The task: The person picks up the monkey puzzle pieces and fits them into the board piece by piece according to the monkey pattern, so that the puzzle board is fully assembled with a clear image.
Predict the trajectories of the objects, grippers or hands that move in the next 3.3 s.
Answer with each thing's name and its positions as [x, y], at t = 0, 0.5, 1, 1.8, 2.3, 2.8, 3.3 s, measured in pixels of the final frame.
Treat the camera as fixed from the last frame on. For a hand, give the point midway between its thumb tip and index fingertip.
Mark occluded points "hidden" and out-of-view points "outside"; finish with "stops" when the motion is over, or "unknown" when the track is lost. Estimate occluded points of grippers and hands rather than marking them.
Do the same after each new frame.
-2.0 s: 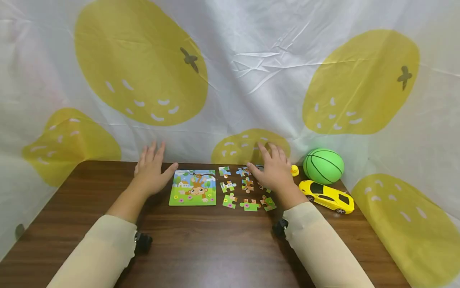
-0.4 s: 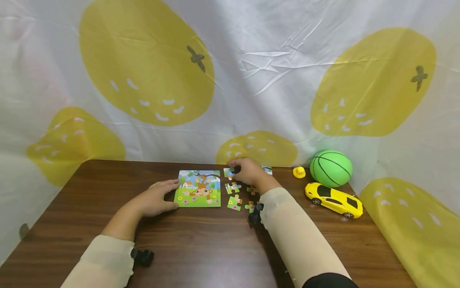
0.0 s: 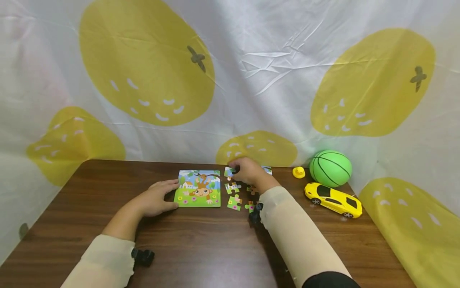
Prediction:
sky-blue corner puzzle piece with leaves: [229, 171] [224, 170] [200, 175] [187, 176] stops
right hand: [232, 170] [227, 170] [205, 174] [193, 177] [192, 175] [191, 175] [217, 167]

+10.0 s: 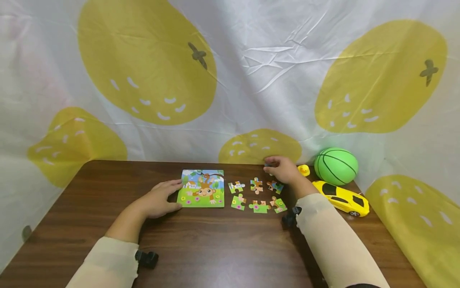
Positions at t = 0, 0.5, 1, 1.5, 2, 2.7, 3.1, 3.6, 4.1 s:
sky-blue corner puzzle piece with branch: [270, 168] [270, 168] [272, 168] [271, 168] [250, 169] [222, 170] [216, 173] stops
right hand: [265, 163] [269, 167] [270, 166] [270, 163] [251, 164] [226, 165] [220, 168] [220, 171] [218, 173]

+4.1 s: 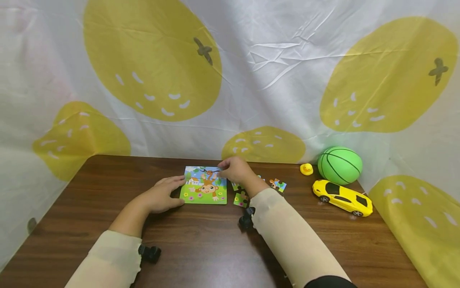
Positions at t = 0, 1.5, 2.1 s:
right hand: [221, 170] [228, 169] [242, 177]

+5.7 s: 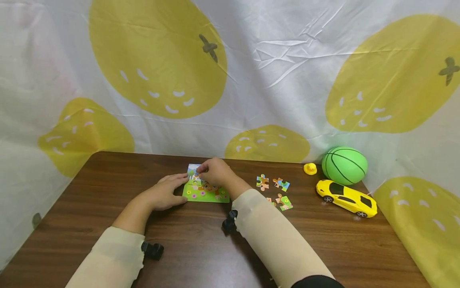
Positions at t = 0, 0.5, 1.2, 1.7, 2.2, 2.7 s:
right hand: [203, 172] [201, 177] [200, 179] [199, 179] [199, 177] [229, 170]

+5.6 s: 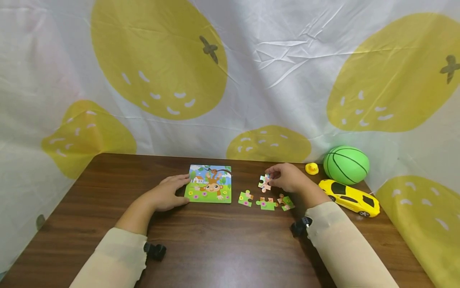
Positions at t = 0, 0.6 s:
center puzzle piece with monkey face: [265, 182] [252, 180]
right hand: [268, 176] [255, 174]

